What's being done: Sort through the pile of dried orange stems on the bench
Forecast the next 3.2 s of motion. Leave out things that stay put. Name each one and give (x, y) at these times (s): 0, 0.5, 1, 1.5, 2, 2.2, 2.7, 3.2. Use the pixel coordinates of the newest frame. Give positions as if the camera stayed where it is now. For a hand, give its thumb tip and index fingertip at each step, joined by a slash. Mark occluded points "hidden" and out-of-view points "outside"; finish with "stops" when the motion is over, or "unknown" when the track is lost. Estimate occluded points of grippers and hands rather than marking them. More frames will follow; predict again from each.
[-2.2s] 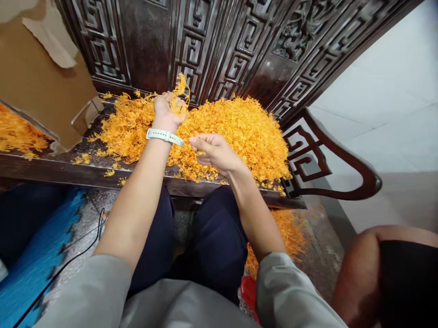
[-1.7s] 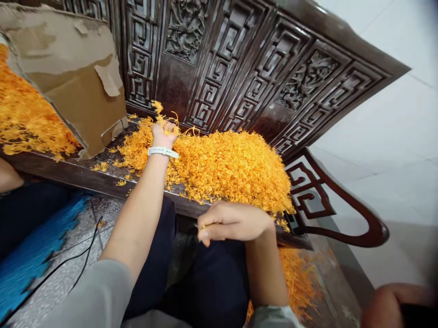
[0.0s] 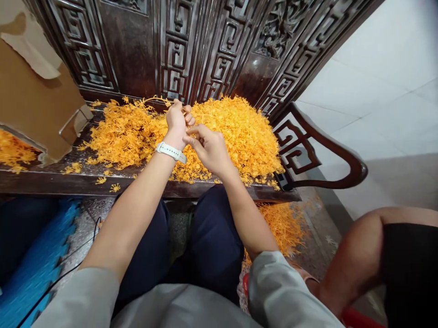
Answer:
thin orange flower stem: (170, 104) (156, 81) (174, 77) (148, 83) (143, 90) (163, 81) (179, 80) (157, 73)
left hand: (176, 94)/(181, 106) (172, 80)/(172, 94) (187, 96)/(183, 101) (167, 82)/(165, 92) (156, 88)/(156, 96) (181, 82)/(179, 93) (201, 93)/(198, 98) (163, 81)/(164, 80)
right hand: (180, 141)/(185, 142) (228, 114)/(230, 110) (213, 135)/(208, 142) (229, 114)/(220, 118) (251, 109)/(252, 86) (223, 115)/(215, 116) (201, 148)/(205, 156) (297, 111)/(272, 115)

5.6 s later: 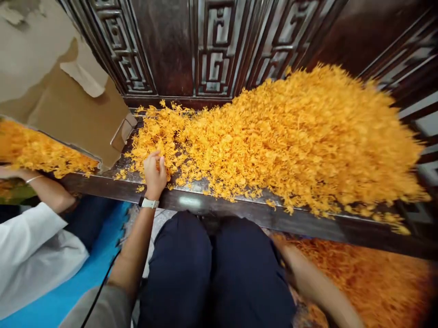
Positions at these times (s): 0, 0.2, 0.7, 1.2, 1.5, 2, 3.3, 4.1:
small tangled heap of orange flower stems: (159, 138) (159, 138) (153, 142) (161, 142) (169, 134) (194, 124) (145, 129) (159, 140)
branched orange flower stem: hidden hidden hidden (179, 112) (192, 85) (284, 28) hidden (396, 152)
left hand: (163, 159)/(164, 162) (162, 161)/(166, 163) (164, 142)/(156, 130) (175, 138)/(153, 119) (175, 126)/(166, 120) (193, 114)/(183, 103) (167, 134)/(164, 132) (361, 146)/(340, 130)
right hand: (271, 255)/(262, 254) (210, 194)/(207, 190) (176, 123)/(174, 119) (182, 104)/(180, 106) (216, 67)/(205, 64) outside unknown

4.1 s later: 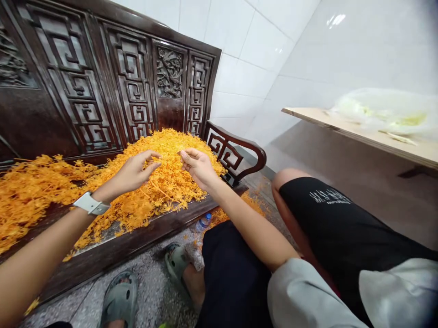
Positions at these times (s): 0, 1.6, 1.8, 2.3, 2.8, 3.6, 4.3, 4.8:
branched orange flower stem: (168, 162) (161, 143) (158, 149) (113, 135) (113, 136) (112, 137) (161, 154) (119, 131)
left hand: (161, 163)/(161, 159) (136, 148)/(143, 151) (138, 152)/(145, 156) (98, 138)/(105, 138) unknown
right hand: (179, 152)/(181, 154) (186, 139)/(181, 142) (170, 159)/(173, 165) (185, 217)/(172, 214) (172, 144)/(171, 150) (159, 178)/(156, 181) (165, 146)/(168, 151) (130, 202)/(132, 210)

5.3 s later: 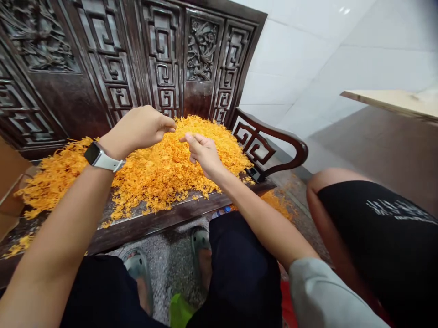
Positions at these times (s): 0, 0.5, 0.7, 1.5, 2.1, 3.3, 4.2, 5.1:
branched orange flower stem: (178, 133) (130, 117) (123, 102) (191, 110) (159, 114) (182, 122) (198, 119) (161, 94)
left hand: (164, 130)/(172, 131) (131, 114)/(137, 114) (130, 107)/(130, 106) unknown
right hand: (183, 133)/(185, 145) (173, 286)/(191, 272) (192, 135)/(174, 141) (181, 128)/(187, 124) (169, 169)/(170, 180) (176, 134)/(179, 148) (187, 132)/(194, 141) (195, 129)/(195, 136)

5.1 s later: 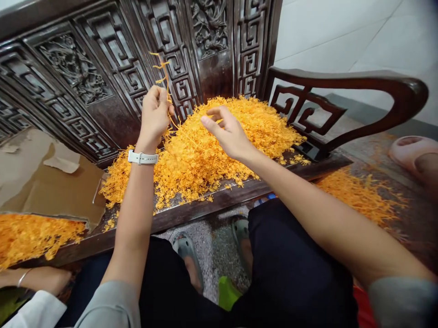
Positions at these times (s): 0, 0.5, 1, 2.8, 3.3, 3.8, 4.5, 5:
branched orange flower stem: (166, 89) (154, 112) (152, 105) (136, 116) (154, 105) (135, 113) (164, 107) (135, 120)
left hand: (167, 83)/(167, 100) (156, 105)/(153, 117) (156, 96)/(154, 108) (122, 97)/(129, 112) (149, 88)/(151, 105) (124, 96)/(133, 112) (164, 97)/(161, 111) (128, 104)/(135, 120)
right hand: (202, 116)/(208, 122) (176, 187)/(191, 189) (204, 112)/(202, 125) (206, 98)/(196, 117) (177, 137)/(184, 148) (207, 103)/(190, 121) (169, 145)/(174, 152) (147, 191)/(148, 195)

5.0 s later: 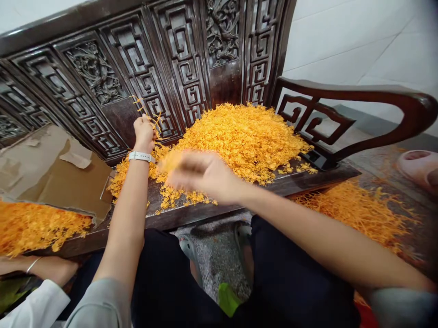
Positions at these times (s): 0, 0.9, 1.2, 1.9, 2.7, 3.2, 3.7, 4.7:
branched orange flower stem: (149, 120) (151, 111) (152, 107) (176, 99) (192, 123) (178, 123) hidden hidden
orange sprig with dense blossoms: hidden hidden hidden hidden hidden hidden (155, 120) (168, 128)
right hand: (169, 184)/(166, 189) (202, 260)/(189, 250) (195, 115)/(196, 122) (190, 140)/(195, 143) (193, 137)/(200, 140) (181, 141)/(187, 143) (180, 151)/(185, 156) (203, 109)/(189, 122)

